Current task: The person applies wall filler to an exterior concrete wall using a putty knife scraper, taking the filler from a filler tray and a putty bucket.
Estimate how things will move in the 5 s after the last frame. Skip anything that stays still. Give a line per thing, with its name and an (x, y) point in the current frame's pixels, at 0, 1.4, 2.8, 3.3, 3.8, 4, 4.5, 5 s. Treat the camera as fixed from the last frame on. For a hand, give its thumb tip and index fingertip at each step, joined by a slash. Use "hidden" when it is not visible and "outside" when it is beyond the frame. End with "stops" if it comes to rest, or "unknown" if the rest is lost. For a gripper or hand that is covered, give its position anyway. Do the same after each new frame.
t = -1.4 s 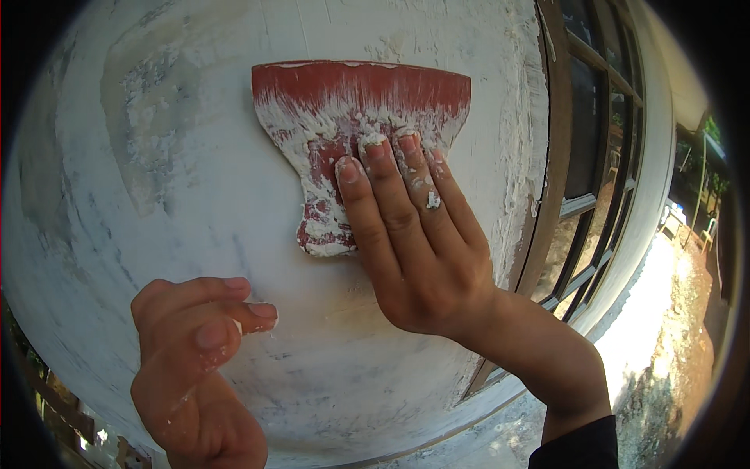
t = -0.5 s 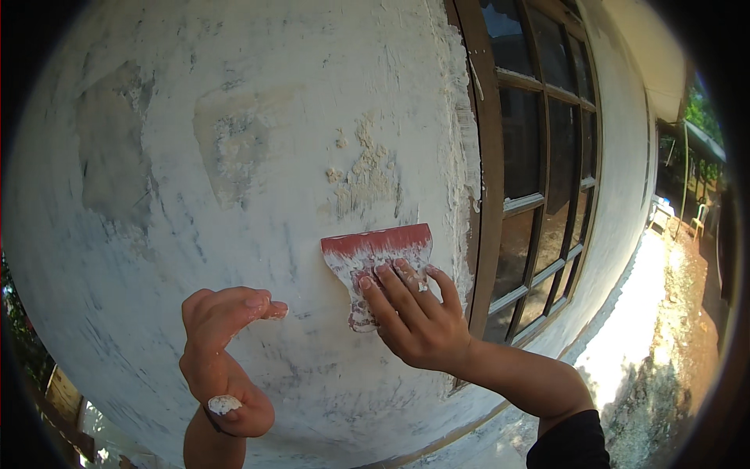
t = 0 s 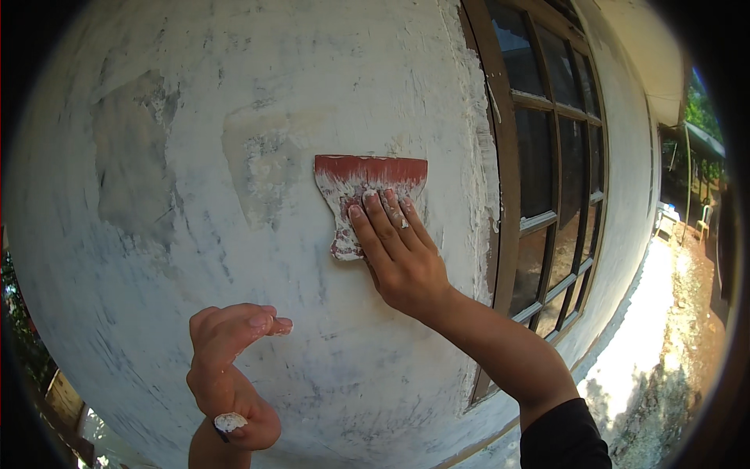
red plastic putty scraper: (366, 193) (394, 155) (385, 153) (402, 163) (394, 155) (397, 151) (398, 150) (408, 163)
left hand: (235, 405)/(260, 321) (241, 411)/(274, 322) (252, 326)/(301, 212) (276, 360)/(310, 254) (256, 356)/(295, 247) (251, 357)/(300, 245) (292, 270)/(331, 185) (302, 250)/(336, 167)
right hand: (370, 244)/(358, 207) (425, 197)/(409, 153) (382, 201)/(374, 163) (413, 209)/(407, 165) (380, 201)/(380, 160) (407, 189)/(398, 153) (385, 199)/(385, 157) (407, 210)/(414, 167)

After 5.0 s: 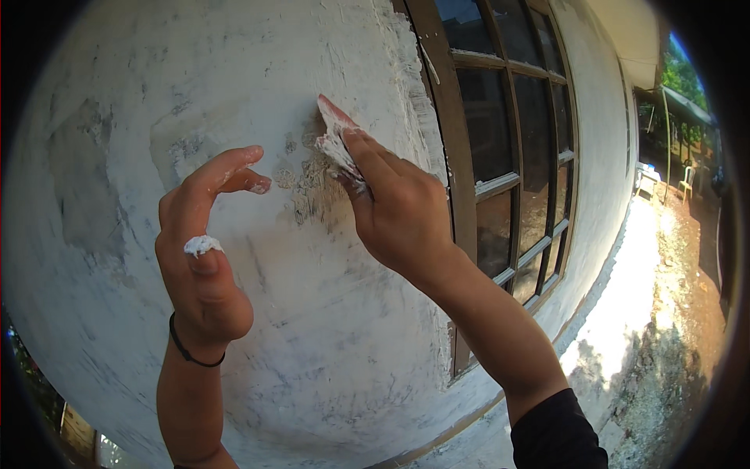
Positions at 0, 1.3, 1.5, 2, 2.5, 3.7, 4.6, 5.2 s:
red plastic putty scraper: (339, 138) (323, 123) (322, 154) (373, 112) (299, 272) (437, 133) (193, 219) (229, 212)
left hand: (189, 244)/(246, 155) (180, 283)/(230, 198) (166, 324)/(215, 223) (144, 330)/(189, 246) (131, 370)/(171, 258) (78, 394)/(125, 235) (22, 260)/(139, 114) unknown
right hand: (342, 187)/(346, 142) (333, 165)/(318, 126) (339, 184)/(326, 148) (380, 156)/(362, 109) (298, 316)/(292, 281) (428, 130)/(431, 140) (227, 255)/(231, 235) (229, 240)/(229, 228)

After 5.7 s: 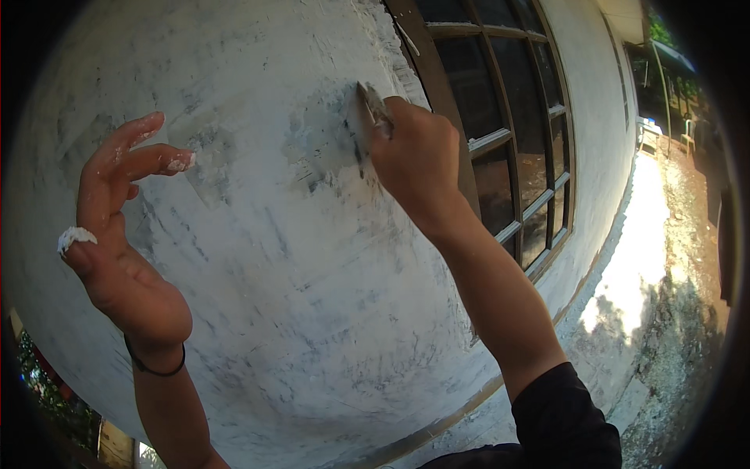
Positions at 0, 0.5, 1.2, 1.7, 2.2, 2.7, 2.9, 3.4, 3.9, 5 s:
red plastic putty scraper: (375, 109) (369, 144) (257, 168) (429, 79) (352, 246) (386, 127) (364, 112) (360, 141) (295, 213) (674, 217)
right hand: (381, 129)/(389, 129) (381, 128)/(396, 137) (268, 187)/(282, 186) (438, 76)/(440, 70) (364, 282)/(344, 264) (402, 113)/(410, 115) (371, 135)/(372, 114) (382, 128)/(390, 128) (337, 235)/(328, 211) (681, 218)/(680, 219)

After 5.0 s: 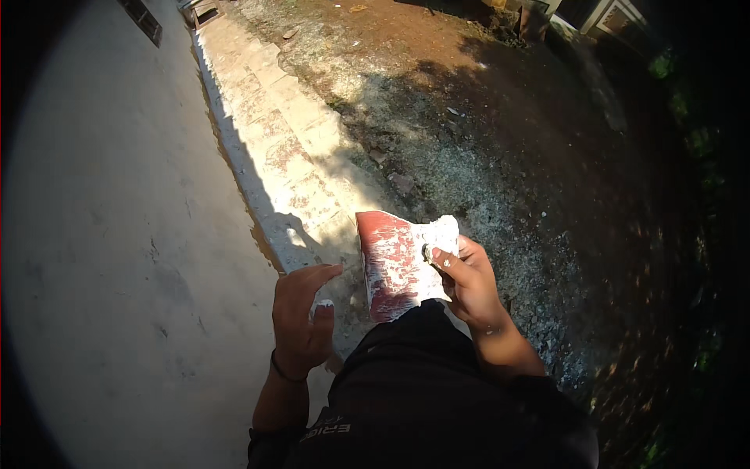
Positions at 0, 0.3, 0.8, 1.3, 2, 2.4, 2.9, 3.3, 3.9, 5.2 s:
red plastic putty scraper: (403, 260) (263, 96) (240, 2) outside outside outside outside outside outside outside
left hand: (328, 304)/(333, 272) (210, 174)/(213, 164) (203, 29)/(206, 27) outside outside outside outside outside outside outside
right hand: (431, 244)/(423, 242) (280, 78)/(274, 80) outside outside outside outside outside outside outside outside

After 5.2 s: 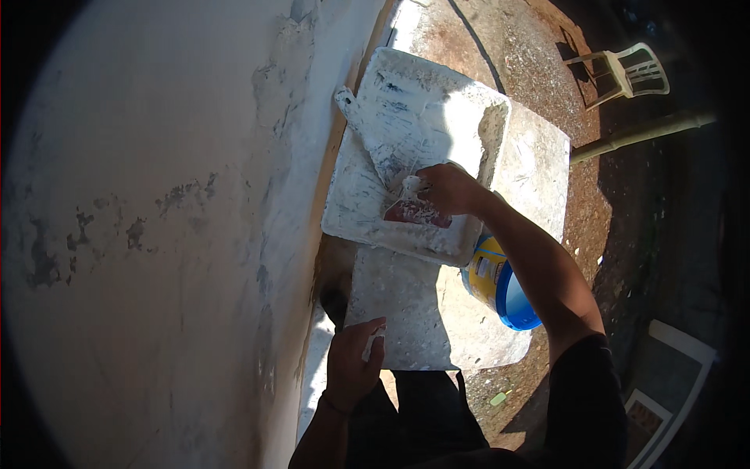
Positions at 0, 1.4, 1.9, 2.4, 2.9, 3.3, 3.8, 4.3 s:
red plastic putty scraper: (416, 205) (399, 221) (401, 220) (419, 218) (425, 212) (427, 215) (419, 202) (397, 217)
left hand: (382, 339)/(383, 320) (377, 319)/(381, 301) (372, 298)/(375, 278) (364, 310)/(368, 293) (361, 315)/(367, 299) (361, 320)/(367, 306) (361, 328)/(368, 313) (365, 328)/(371, 314)
right hand: (425, 196)/(418, 179) (407, 212)/(397, 193) (405, 209)/(397, 188) (421, 205)/(422, 185) (429, 194)/(437, 180) (432, 197)/(438, 184) (428, 195)/(429, 174) (403, 209)/(400, 189)

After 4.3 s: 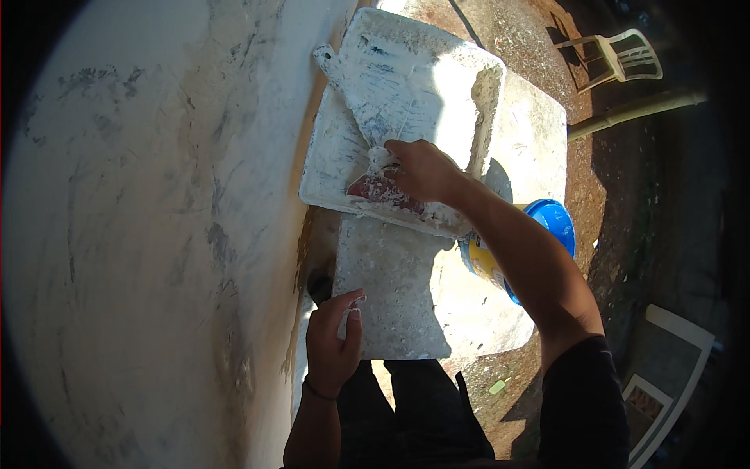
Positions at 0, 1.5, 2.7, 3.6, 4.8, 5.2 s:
red plastic putty scraper: (384, 185) (432, 300) outside outside outside outside
left hand: (352, 311)/(358, 294) (366, 437)/(373, 418) outside outside unknown
right hand: (391, 175)/(387, 155) (483, 265)/(444, 256) outside outside outside outside

